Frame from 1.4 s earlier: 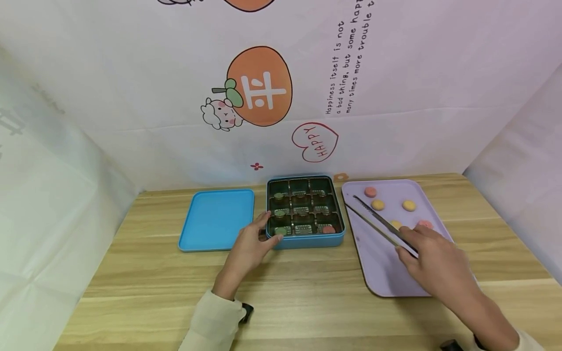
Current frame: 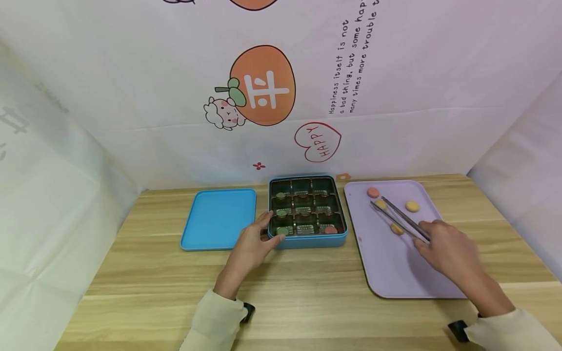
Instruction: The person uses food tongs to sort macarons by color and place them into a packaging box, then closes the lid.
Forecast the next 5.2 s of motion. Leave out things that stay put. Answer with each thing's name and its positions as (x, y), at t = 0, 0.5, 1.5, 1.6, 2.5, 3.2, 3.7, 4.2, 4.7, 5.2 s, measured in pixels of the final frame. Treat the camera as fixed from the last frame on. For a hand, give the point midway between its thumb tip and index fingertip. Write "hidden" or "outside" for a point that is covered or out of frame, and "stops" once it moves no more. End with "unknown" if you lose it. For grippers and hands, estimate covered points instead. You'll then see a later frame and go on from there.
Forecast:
metal food tongs: (416, 230) (416, 231) (414, 231) (411, 231) (375, 248) (354, 250) (354, 251) (369, 250) (403, 250) (426, 253)
yellow macaron: (380, 205) (381, 205) (372, 197) (368, 196) (325, 212) (309, 222) (305, 230) stops
right hand: (423, 236) (422, 240) (419, 235) (415, 237) (378, 251) (363, 254) (363, 255) (373, 253) (408, 254) (433, 258)

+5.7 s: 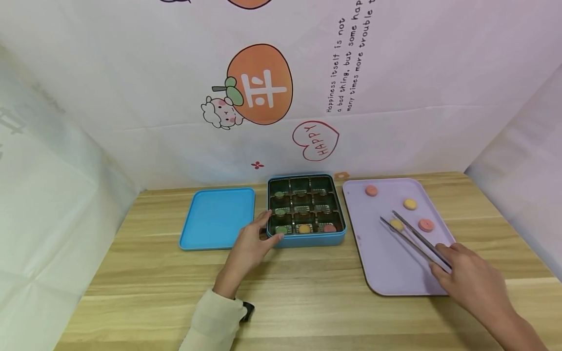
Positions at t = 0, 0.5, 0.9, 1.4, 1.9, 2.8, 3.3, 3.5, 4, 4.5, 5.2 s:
metal food tongs: (432, 253) (433, 255) (433, 255) (421, 251) (385, 241) (337, 224) (336, 223) (336, 223) (343, 224) (375, 226) (431, 231)
yellow macaron: (396, 224) (396, 224) (396, 225) (382, 215) (342, 207) (305, 203) (302, 210) stops
right hand: (441, 258) (441, 260) (441, 259) (427, 254) (387, 240) (345, 225) (345, 224) (346, 225) (351, 226) (382, 229) (436, 233)

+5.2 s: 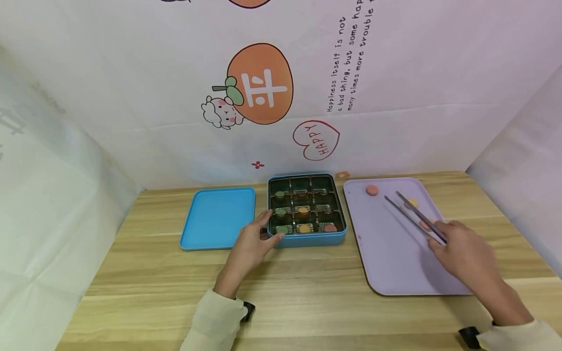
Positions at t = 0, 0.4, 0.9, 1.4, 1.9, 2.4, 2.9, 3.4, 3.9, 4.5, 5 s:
metal food tongs: (432, 230) (441, 228) (442, 229) (442, 229) (424, 221) (379, 215) (338, 207) (331, 204) (331, 204) (345, 206) (384, 210)
yellow macaron: (412, 204) (412, 204) (411, 202) (411, 202) (389, 188) (339, 182) (306, 186) (303, 186) (301, 192) stops
right hand: (437, 233) (447, 230) (450, 230) (450, 231) (431, 228) (384, 215) (348, 211) (343, 211) (341, 210) (354, 208) (390, 212)

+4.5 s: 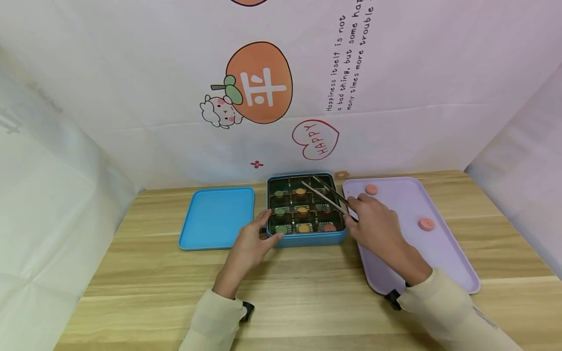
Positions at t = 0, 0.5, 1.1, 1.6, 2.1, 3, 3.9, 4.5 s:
metal food tongs: (344, 206) (383, 209) (410, 217) (403, 212) (403, 212) (379, 214) (360, 223) (361, 223)
pink macaron: (371, 189) (371, 189) (371, 189) (371, 189) (373, 189) (339, 184) (326, 198) (327, 199)
right hand: (354, 208) (390, 212) (417, 223) (413, 221) (412, 220) (385, 217) (369, 226) (369, 226)

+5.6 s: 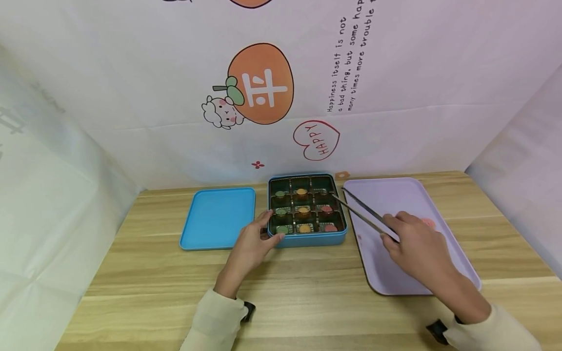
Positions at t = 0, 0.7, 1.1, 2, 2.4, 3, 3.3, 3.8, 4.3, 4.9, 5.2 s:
metal food tongs: (382, 226) (456, 250) (466, 254) (443, 244) (411, 227) (365, 208) (357, 204) (352, 202) (351, 202) (355, 203) (378, 205)
pink macaron: (428, 223) (428, 223) (427, 224) (405, 211) (370, 196) (333, 186) (327, 184) (323, 182) (321, 191) stops
right hand: (388, 229) (464, 253) (474, 260) (451, 249) (416, 232) (374, 212) (365, 207) (360, 204) (360, 205) (365, 207) (384, 209)

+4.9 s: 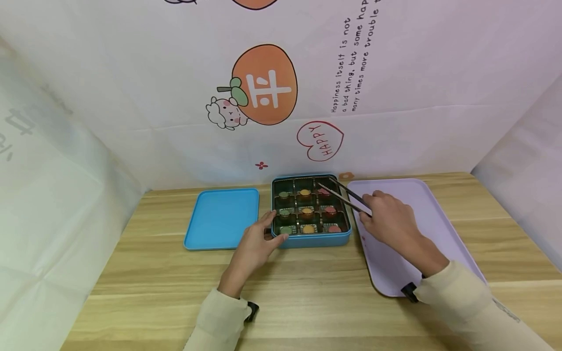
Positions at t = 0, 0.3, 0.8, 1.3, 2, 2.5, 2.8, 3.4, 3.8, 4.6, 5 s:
metal food tongs: (359, 204) (382, 206) (446, 215) (492, 234) (490, 233) (490, 235) stops
left hand: (287, 221) (287, 222) (287, 222) (287, 222) (287, 221) (287, 222) (286, 221) (268, 221) (242, 236) (202, 239) (206, 236)
right hand: (369, 208) (388, 210) (454, 220) (498, 234) (497, 233) (494, 232) (469, 218) (346, 217) (286, 240) (242, 234) (242, 225)

